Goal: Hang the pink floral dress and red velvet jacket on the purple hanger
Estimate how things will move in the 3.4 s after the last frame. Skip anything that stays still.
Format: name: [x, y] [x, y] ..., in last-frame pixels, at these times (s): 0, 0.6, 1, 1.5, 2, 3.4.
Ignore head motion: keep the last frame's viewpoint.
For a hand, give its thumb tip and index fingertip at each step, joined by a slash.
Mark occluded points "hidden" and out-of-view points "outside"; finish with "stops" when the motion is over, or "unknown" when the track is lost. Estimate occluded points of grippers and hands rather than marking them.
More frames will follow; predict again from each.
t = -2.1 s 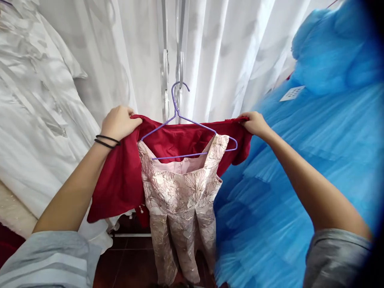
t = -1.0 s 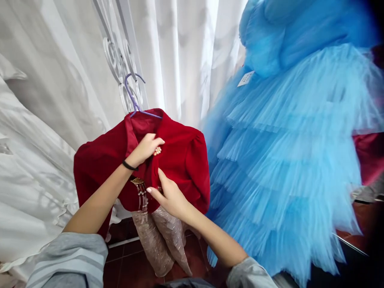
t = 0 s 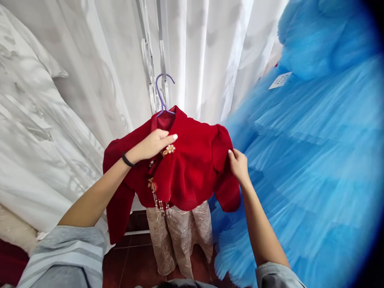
left hand: [181, 139]/[168, 149] [145, 134]/[155, 131] [141, 124]/[139, 128] [148, 156]/[158, 152] [172, 148]/[173, 141] [150, 160]/[145, 162]
right hand: [226, 151]/[226, 159] [186, 123]/[184, 119] [180, 119]/[183, 124] [180, 171]/[184, 158] [151, 188]/[152, 173] [165, 204]/[168, 208]

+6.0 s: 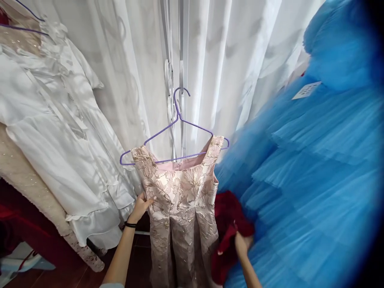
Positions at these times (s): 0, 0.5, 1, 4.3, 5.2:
pink floral dress: [182, 212] [179, 204] [179, 206] [159, 215] [186, 195]
left hand: [151, 192]/[152, 192] [151, 189]/[151, 189] [126, 152]/[123, 140] [119, 159]/[113, 147] [137, 147]/[132, 144]

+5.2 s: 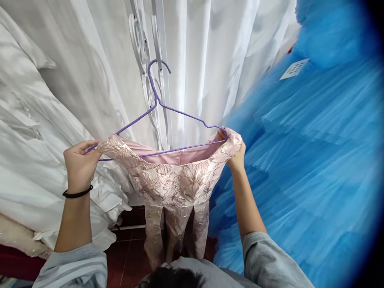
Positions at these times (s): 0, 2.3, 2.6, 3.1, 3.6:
red velvet jacket: hidden [168, 256] [168, 234] [158, 224] [175, 223]
left hand: [110, 145]/[102, 142] [162, 256]/[163, 244] [156, 244]/[154, 215] [113, 216]/[111, 214] [156, 257]/[157, 221]

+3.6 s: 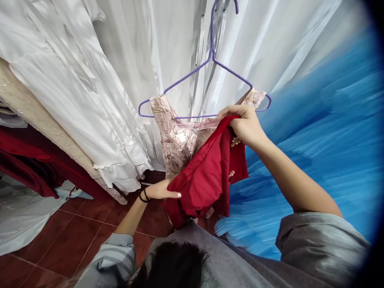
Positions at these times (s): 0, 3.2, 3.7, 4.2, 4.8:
red velvet jacket: [204, 176] [168, 135] [168, 132] [178, 123] [199, 115]
left hand: [185, 194]/[184, 174] [188, 89]/[173, 95] [185, 86]/[173, 93] [177, 86]/[171, 90] [175, 93]/[175, 87]

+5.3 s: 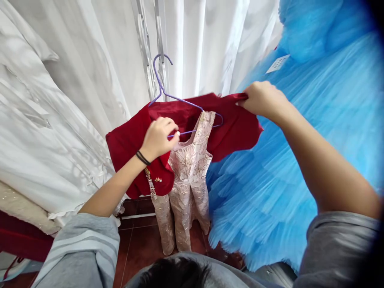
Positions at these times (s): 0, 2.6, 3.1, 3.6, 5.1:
red velvet jacket: [177, 124] [171, 146] [169, 148] [166, 145] [165, 139]
left hand: [176, 132]/[177, 130] [157, 154]/[160, 157] [170, 160]/[164, 167] [153, 148]/[158, 143] [170, 135]/[167, 134]
right hand: [242, 91]/[250, 94] [216, 177]/[211, 175] [204, 181]/[206, 183] [171, 142]/[178, 137] [177, 135]/[177, 131]

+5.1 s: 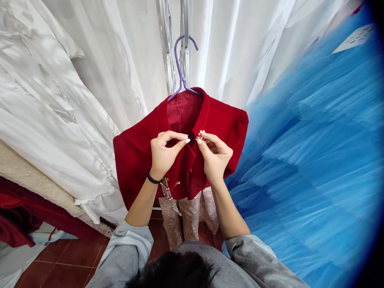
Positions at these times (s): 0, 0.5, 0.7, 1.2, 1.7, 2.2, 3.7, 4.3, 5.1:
left hand: [189, 139]/[185, 138] [187, 131]/[181, 128] [187, 132]/[183, 130] [185, 128]/[183, 130] [188, 126]/[182, 130] [187, 137]/[186, 134] [188, 140]/[188, 136] stops
right hand: [198, 140]/[199, 135] [188, 137]/[188, 131] [187, 137]/[187, 132] [185, 138]/[182, 137] [187, 139]/[183, 136] [187, 138]/[182, 135] [191, 139]/[203, 138] [190, 141]/[204, 140] [188, 139]/[196, 135]

